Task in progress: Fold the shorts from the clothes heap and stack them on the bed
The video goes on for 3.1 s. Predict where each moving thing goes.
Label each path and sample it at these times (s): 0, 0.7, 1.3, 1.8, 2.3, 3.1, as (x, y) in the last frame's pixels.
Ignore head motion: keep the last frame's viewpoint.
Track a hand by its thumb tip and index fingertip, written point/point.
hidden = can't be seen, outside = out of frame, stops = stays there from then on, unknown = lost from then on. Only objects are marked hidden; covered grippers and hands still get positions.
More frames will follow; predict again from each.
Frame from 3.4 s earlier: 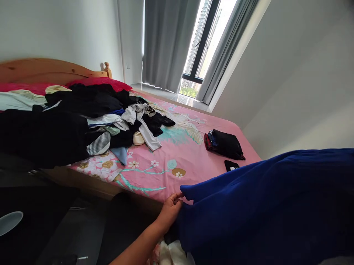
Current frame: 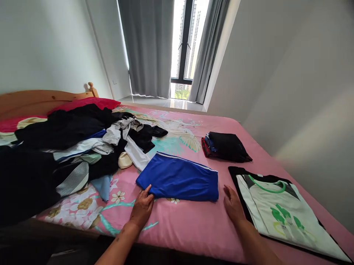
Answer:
blue shorts with white stripes: (180, 178) (181, 179) (189, 186) (190, 187) (180, 184) (162, 187)
left hand: (153, 198)/(155, 201) (154, 198)/(155, 199) (171, 184)/(176, 181) (193, 179)/(188, 168) (205, 220)/(196, 197) (151, 214)/(156, 210)
right hand: (224, 193)/(221, 185) (212, 180)/(212, 183) (222, 188)/(221, 188) (224, 189)/(223, 189) (208, 175)/(211, 173) (170, 167)/(172, 166)

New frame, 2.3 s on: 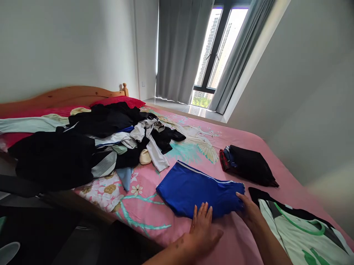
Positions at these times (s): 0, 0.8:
blue shorts with white stripes: (198, 191) (180, 190)
left hand: (223, 235)/(214, 209) (170, 213)/(175, 210)
right hand: (231, 188)/(232, 188) (190, 172)/(191, 171)

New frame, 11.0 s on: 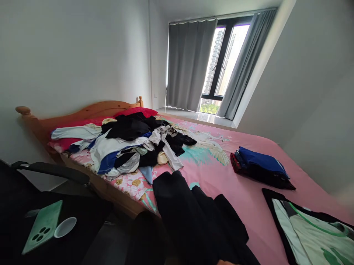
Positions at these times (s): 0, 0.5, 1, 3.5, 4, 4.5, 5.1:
black shorts with gray piping: hidden hidden (189, 187) hidden (239, 235) (215, 204) (221, 208)

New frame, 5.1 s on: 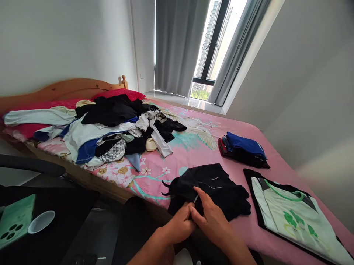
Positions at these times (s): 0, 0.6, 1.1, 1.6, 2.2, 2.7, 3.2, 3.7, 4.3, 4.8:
black shorts with gray piping: (207, 191) (212, 193) (223, 200) (221, 182) (232, 162) (256, 164) (223, 127) (199, 179) stops
left hand: (196, 222)/(200, 216) (173, 186)/(180, 181) (182, 174)/(183, 173) (170, 149)/(172, 144) (176, 101)/(176, 97) (173, 74)/(174, 66) (176, 90)/(179, 87) (160, 198)/(169, 189) (161, 199)/(168, 188) (163, 202)/(170, 197)
right hand: (195, 208)/(194, 188) (223, 207)/(213, 193) (268, 198)/(259, 184) (324, 178)/(306, 162) (349, 135)/(341, 134) outside (320, 110)/(312, 103) (241, 222)/(234, 209) (242, 218)/(234, 208) (246, 231)/(236, 215)

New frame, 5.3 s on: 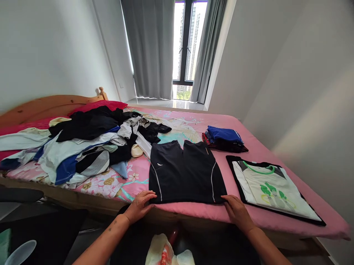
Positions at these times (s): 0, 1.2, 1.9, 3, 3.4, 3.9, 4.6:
black shorts with gray piping: (185, 174) (183, 185) (182, 180) (179, 180) (178, 179) (179, 180) (174, 170)
left hand: (153, 204)/(157, 197) (157, 168)/(156, 175) (179, 195)/(182, 191) (176, 202)/(179, 199) (175, 202)/(178, 197) (175, 205)/(178, 198) (150, 176)/(154, 169)

